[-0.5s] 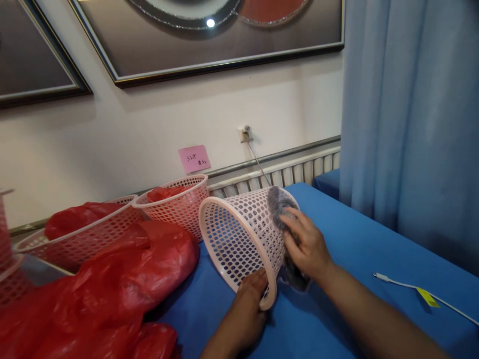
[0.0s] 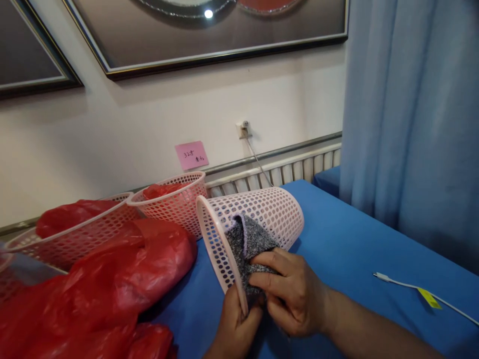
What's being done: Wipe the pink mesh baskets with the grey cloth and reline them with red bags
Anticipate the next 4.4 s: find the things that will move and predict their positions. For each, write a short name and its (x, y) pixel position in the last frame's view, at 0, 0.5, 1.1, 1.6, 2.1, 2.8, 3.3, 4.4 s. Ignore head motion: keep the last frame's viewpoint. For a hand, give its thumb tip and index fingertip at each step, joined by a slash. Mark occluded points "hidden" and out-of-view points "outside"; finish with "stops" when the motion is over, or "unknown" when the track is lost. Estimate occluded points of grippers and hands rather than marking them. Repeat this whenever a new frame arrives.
pink mesh basket: (251, 229) (245, 234) (241, 235) (244, 235) (243, 229) (248, 230) (258, 231) (253, 229)
grey cloth: (253, 251) (274, 237) (288, 239) (298, 239) (251, 252) (304, 243) (303, 246) (270, 229)
left hand: (259, 295)/(259, 277) (264, 297)/(277, 265) (265, 288)/(275, 261) (271, 299)/(275, 270) (247, 295)/(245, 259) (255, 277)/(256, 258) (274, 286)/(281, 268) (271, 291)/(285, 269)
right hand: (271, 296)/(246, 286) (281, 249)/(268, 230) (287, 229)/(281, 214) (296, 221)/(290, 210) (269, 299)/(246, 288) (310, 231)/(299, 226) (303, 218)/(317, 213) (267, 261)/(269, 228)

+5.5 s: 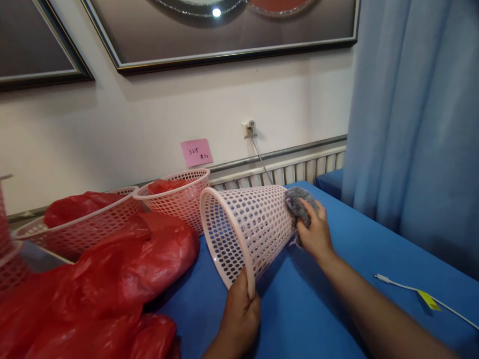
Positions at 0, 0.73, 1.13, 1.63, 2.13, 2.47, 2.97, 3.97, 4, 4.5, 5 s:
grey cloth: (300, 206) (302, 208) (257, 259) (264, 249) (300, 207) (289, 217) (260, 262) (290, 221) (283, 229) (302, 208) (286, 221)
left hand: (258, 298)/(263, 257) (271, 311)/(275, 274) (253, 288)/(246, 253) (258, 299)/(266, 254) (272, 293)/(289, 268) (264, 296)/(279, 260) unknown
right hand: (299, 222)/(297, 202) (303, 219)/(302, 200) (273, 288)/(250, 277) (271, 270)/(256, 257) (300, 224)/(298, 202) (293, 240)/(282, 216) (276, 277)/(257, 259) (297, 239)/(287, 215) (293, 250)/(280, 226) (303, 227)/(297, 206) (295, 241)/(285, 219)

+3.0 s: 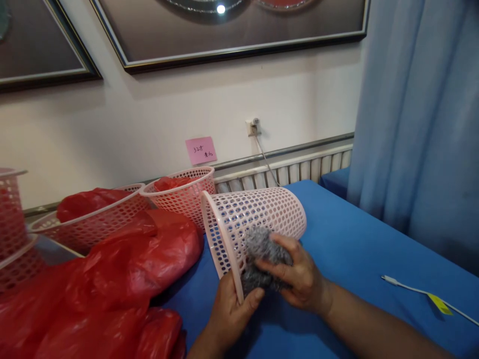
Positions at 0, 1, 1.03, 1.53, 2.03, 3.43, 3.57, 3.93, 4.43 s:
pink mesh basket: (256, 230) (252, 236) (251, 233) (258, 232) (254, 231) (255, 219) (253, 217) (253, 213) (258, 211)
grey cloth: (265, 259) (295, 218) (288, 226) (307, 206) (291, 219) (257, 230) (266, 212) (286, 212) (294, 209)
right hand: (281, 274)/(262, 256) (302, 237)/(292, 213) (298, 248)/(285, 223) (308, 225)/(303, 204) (300, 239)/(290, 217) (261, 247)/(252, 225) (269, 232)/(259, 212) (285, 235)/(279, 212) (293, 227)/(289, 203)

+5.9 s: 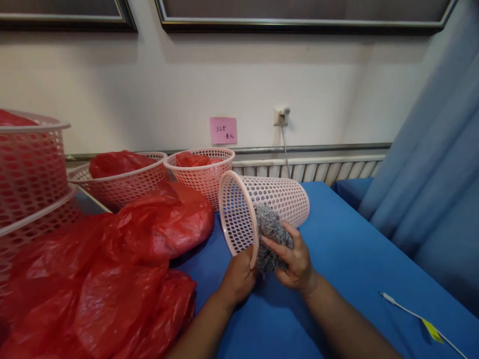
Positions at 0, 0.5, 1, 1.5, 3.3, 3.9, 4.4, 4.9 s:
pink mesh basket: (260, 209) (258, 211) (261, 216) (266, 214) (265, 225) (272, 219) (274, 225) hidden
grey cloth: (272, 237) (274, 235) (314, 212) (299, 218) (316, 214) (285, 251) (308, 222) (323, 215)
left hand: (265, 261)/(272, 249) (274, 279)/(269, 240) (273, 264)/(277, 249) (268, 265)/(278, 253) (272, 290)/(283, 257) (271, 283)/(286, 258) (272, 281)/(288, 267) unknown
right hand: (280, 255)/(268, 233) (280, 262)/(265, 240) (312, 222)/(314, 204) (303, 233)/(299, 212) (313, 221)/(310, 206) (291, 280)/(275, 255) (315, 238)/(310, 216) (323, 226)/(320, 207)

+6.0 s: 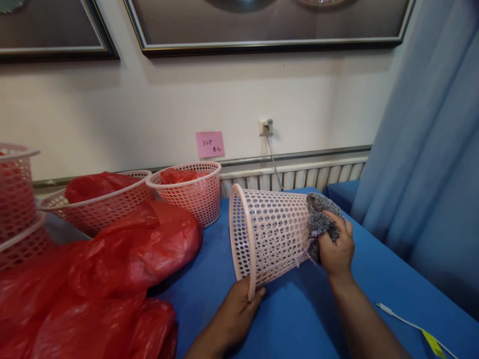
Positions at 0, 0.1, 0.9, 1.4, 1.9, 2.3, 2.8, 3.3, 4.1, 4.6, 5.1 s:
pink mesh basket: (271, 235) (272, 235) (277, 230) (260, 231) (252, 235) (242, 239) (232, 239) (234, 234) (235, 230) (234, 228) (232, 227)
grey cloth: (323, 222) (310, 229) (271, 260) (301, 232) (317, 228) (311, 228) (297, 233) (295, 233) (270, 320) (298, 233) (278, 320)
left hand: (268, 289)/(280, 273) (269, 288)/(280, 273) (272, 288)/(282, 281) (229, 258)/(232, 259) unknown
right hand: (318, 232)/(318, 215) (312, 242)/(309, 221) (279, 283)/(263, 260) (310, 241)/(304, 221) (317, 227)/(319, 215) (313, 229)/(311, 218) (300, 245)/(290, 230) (296, 237)/(288, 220) (278, 353)/(262, 335) (302, 241)/(297, 223) (279, 313)/(276, 295)

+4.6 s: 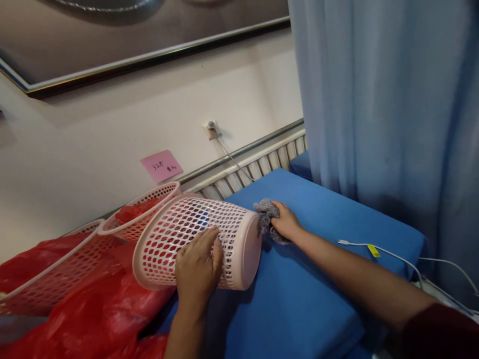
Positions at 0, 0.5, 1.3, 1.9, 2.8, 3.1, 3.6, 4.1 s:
pink mesh basket: (198, 243) (195, 244) (191, 245) (191, 246) (189, 247) (188, 248) (188, 245) (190, 242)
grey cloth: (269, 218) (261, 302) (254, 230) (262, 255) (256, 235) (253, 225) (263, 220) (256, 257)
left hand: (217, 241)/(219, 231) (216, 244)/(217, 234) (214, 247)/(215, 236) (214, 247)/(214, 236) (213, 251)/(214, 237) (214, 250)/(214, 238) (216, 243)/(214, 238) (216, 239)/(212, 235)
right hand: (273, 224)/(266, 210) (262, 295)/(255, 282) (263, 248)/(257, 222) (264, 273)/(258, 259) unknown

